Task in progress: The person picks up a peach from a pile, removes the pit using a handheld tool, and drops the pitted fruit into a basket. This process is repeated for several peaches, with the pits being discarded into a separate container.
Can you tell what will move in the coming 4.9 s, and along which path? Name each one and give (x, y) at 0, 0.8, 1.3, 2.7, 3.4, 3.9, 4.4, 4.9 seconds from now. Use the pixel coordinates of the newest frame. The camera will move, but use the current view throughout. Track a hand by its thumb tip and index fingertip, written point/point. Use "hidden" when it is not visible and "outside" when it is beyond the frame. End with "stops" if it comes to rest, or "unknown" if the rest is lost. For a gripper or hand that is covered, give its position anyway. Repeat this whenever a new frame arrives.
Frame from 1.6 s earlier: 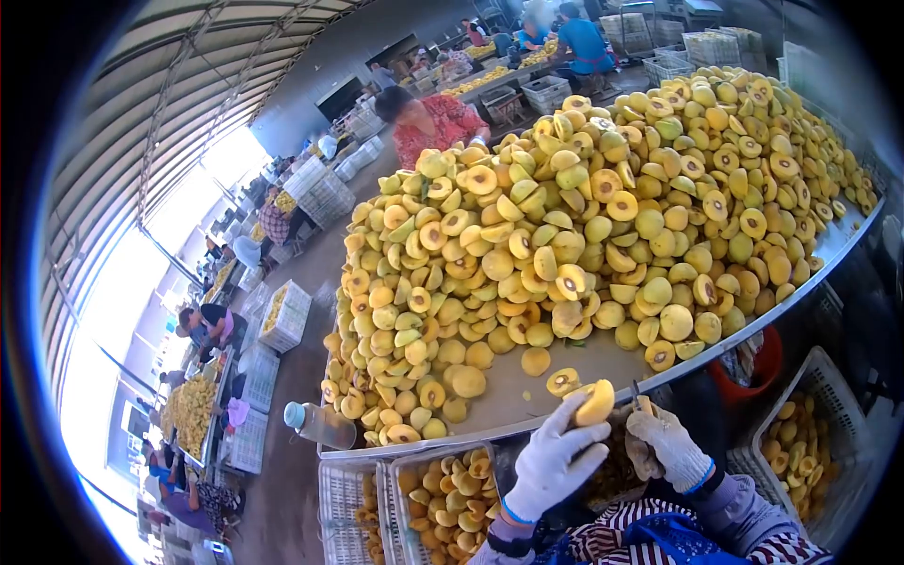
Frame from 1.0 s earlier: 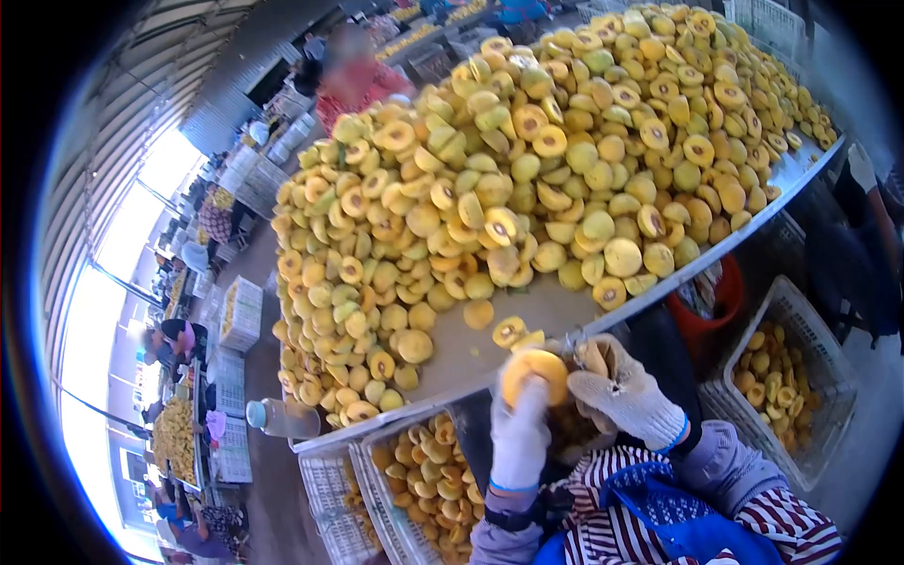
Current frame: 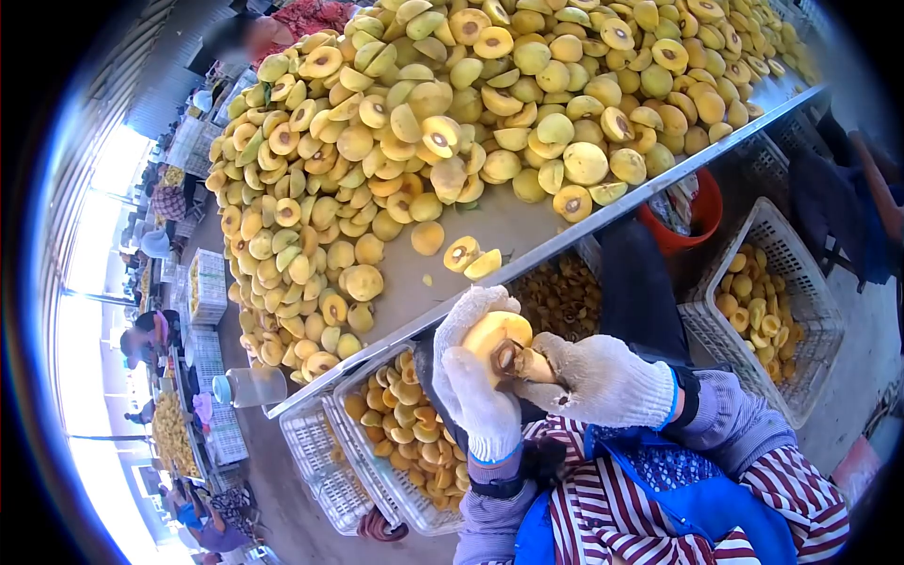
pitting tool with wooden handle: (530, 364) (555, 362) (536, 374) (527, 331) (536, 336) (541, 341) (550, 343) (559, 346)
yellow peach half: (496, 343) (525, 332) (474, 333) hidden hidden hidden hidden hidden
orange-yellow peach half: (428, 237) (428, 237) (428, 237) (467, 301) (485, 327) (500, 324) (521, 327) (538, 326)
left hand: (448, 343)/(478, 291) (532, 327)/(524, 288) (427, 318)/(457, 297) (459, 291)/(450, 270) (478, 324)/(452, 294) (434, 321)/(468, 283) (473, 334)/(484, 286) (500, 307)/(526, 278)
right hand: (524, 392)/(543, 366) (549, 389)/(555, 415) (545, 409)/(544, 419) (523, 353)/(543, 335) (533, 348)/(560, 334) (531, 367)/(550, 343) (536, 371)/(546, 354) (543, 373)/(538, 371)

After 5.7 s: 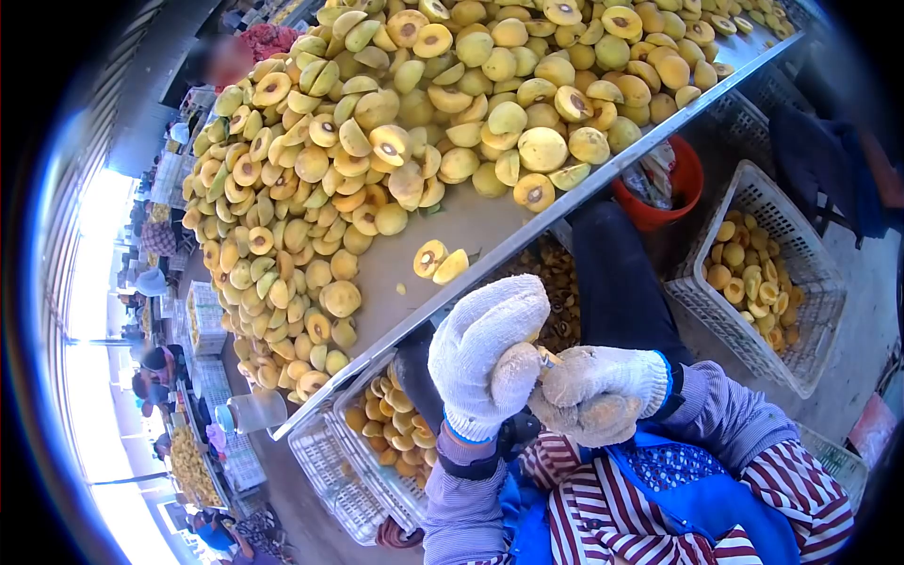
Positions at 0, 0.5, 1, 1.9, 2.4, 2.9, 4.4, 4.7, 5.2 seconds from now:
pitting tool with wooden handle: (548, 360) (523, 363) (503, 356) (523, 331) (530, 343) (546, 352) (538, 326) (549, 328) (537, 338)
yellow peach half: (431, 258) (431, 258) (431, 258) (472, 310) (507, 309) (519, 316) hidden hidden hidden
yellow peach half: (451, 267) (451, 267) (451, 267) (451, 267) (451, 267) (451, 267) (544, 309) (520, 302) (501, 320)
left hand: (536, 336)/(536, 299) (448, 307)/(502, 285) (396, 314)/(381, 309) (414, 289)/(461, 276) (475, 293)/(502, 280) (527, 316)/(528, 277) (500, 298)/(525, 267) (500, 299)/(514, 273) (445, 315)/(474, 281)
right hand: (544, 385)/(562, 418) (532, 392)/(547, 424) (499, 387)/(506, 390) (518, 358)/(534, 341) (522, 368)/(530, 354) (547, 388)/(554, 403) (523, 364)/(520, 346) (532, 367)/(528, 350) (530, 370)/(535, 346)

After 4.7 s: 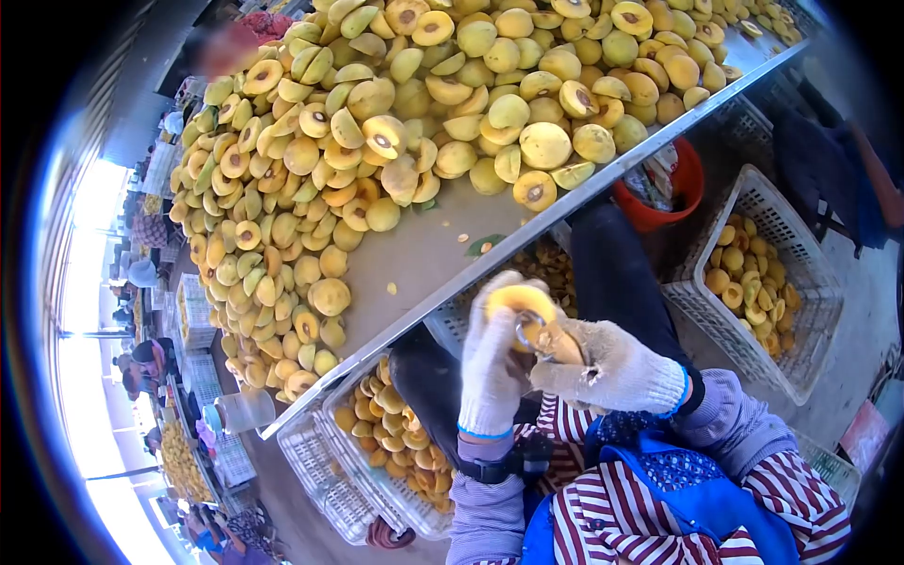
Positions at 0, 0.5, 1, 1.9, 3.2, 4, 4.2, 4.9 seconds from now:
pitting tool with wooden handle: (552, 340) (539, 349) (545, 346) (527, 363) (535, 396) (577, 353) (596, 326) (548, 344)
yellow peach half: (520, 308) (500, 330) (506, 335) (490, 350) (517, 354) hidden hidden hidden
large pale yellow peach half: (544, 145) (544, 145) (544, 145) (544, 145) (544, 145) hidden hidden (421, 254)
left hand: (500, 307)/(514, 278) (441, 326)/(473, 287) (463, 340)/(465, 281) (435, 360)/(462, 303) (445, 329)/(525, 296) (590, 167)/(581, 133) (588, 167)/(572, 142) (439, 259)/(406, 233)
right hand: (534, 382)/(529, 362) (531, 384)/(536, 357) (529, 378)/(527, 356) (518, 391)/(517, 356) (539, 427)/(529, 439) (572, 381)/(570, 389) (588, 354)/(576, 360) (536, 372)/(537, 378)

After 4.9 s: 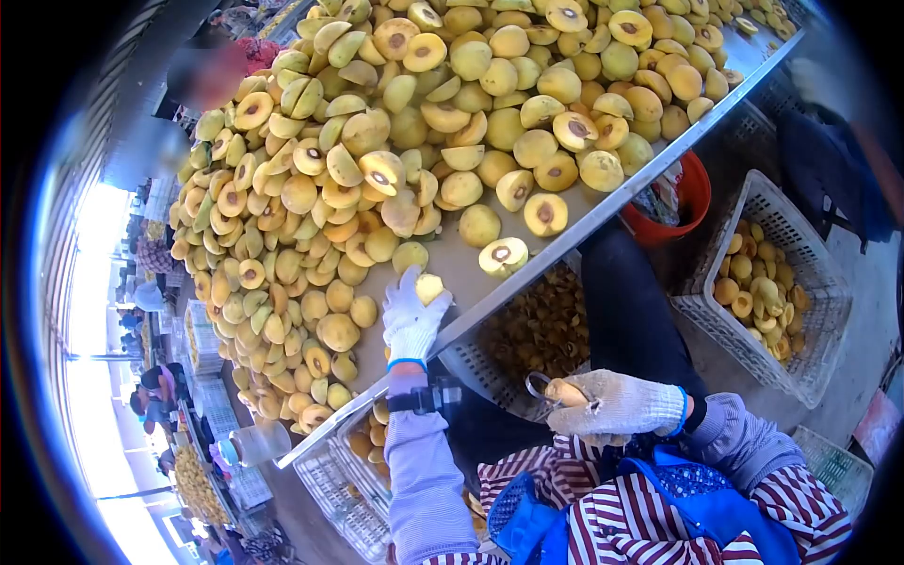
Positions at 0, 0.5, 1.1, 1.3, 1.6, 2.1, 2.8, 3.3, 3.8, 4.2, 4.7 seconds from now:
pitting tool with wooden handle: (561, 391) (529, 382) (540, 400) (544, 401) (558, 409) (568, 427) (534, 427) (525, 413) (527, 400) (527, 415) (533, 420)
large pale yellow peach half: (428, 290) (476, 368) (504, 405) (515, 409) (528, 404) (564, 424) hidden hidden hidden hidden hidden
yellow peach half: (399, 349) (399, 349) (399, 349) (399, 349) (399, 349) (399, 349) (399, 349) (403, 327) (443, 387) (488, 417) (500, 426)
left hand: (446, 295)/(411, 269) (404, 357)/(469, 310) (459, 390)/(493, 332) (461, 379)/(502, 325) (509, 388)/(492, 339) (540, 414)/(543, 348) (374, 443)/(368, 435) (414, 327)/(398, 314) (433, 375)/(429, 347) (429, 419)/(494, 361) (436, 393)/(520, 364)
right hand: (550, 421)/(551, 423) (518, 414)/(515, 385) (530, 431)/(529, 408) (534, 434)/(535, 432) (543, 444)/(556, 452) (566, 461)/(573, 475) (536, 468)/(542, 466) (518, 440)/(521, 420) (529, 421)/(545, 397) (522, 439)/(535, 416) (530, 441)/(540, 419)

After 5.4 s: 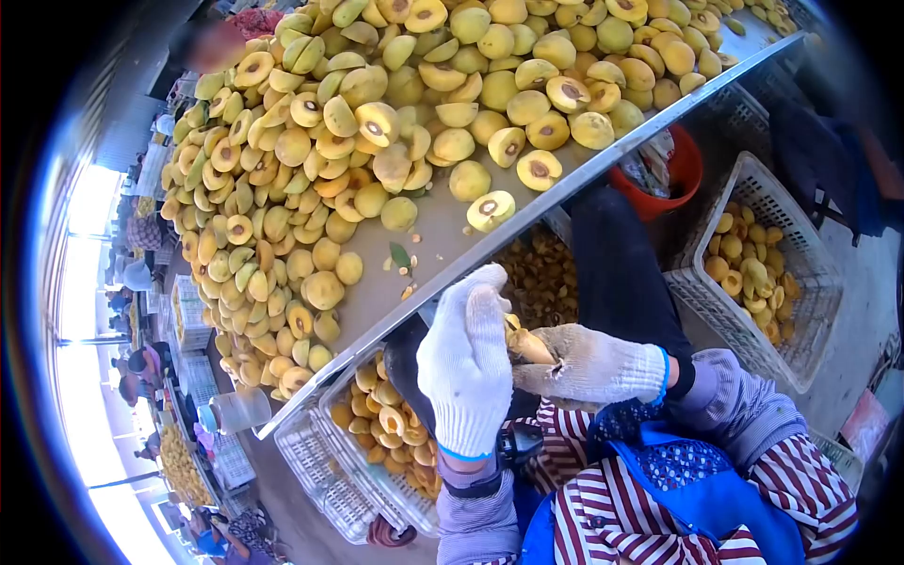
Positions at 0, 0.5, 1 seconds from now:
pitting tool with wooden handle: (527, 346) (547, 369) (544, 400)
yellow peach half: (508, 329) (514, 337) (519, 346)
left hand: (463, 293)/(489, 280) (531, 325)/(526, 305) (449, 307)/(515, 292)
right hand: (514, 376)/(522, 381) (543, 405)/(558, 426) (559, 436)/(544, 447)

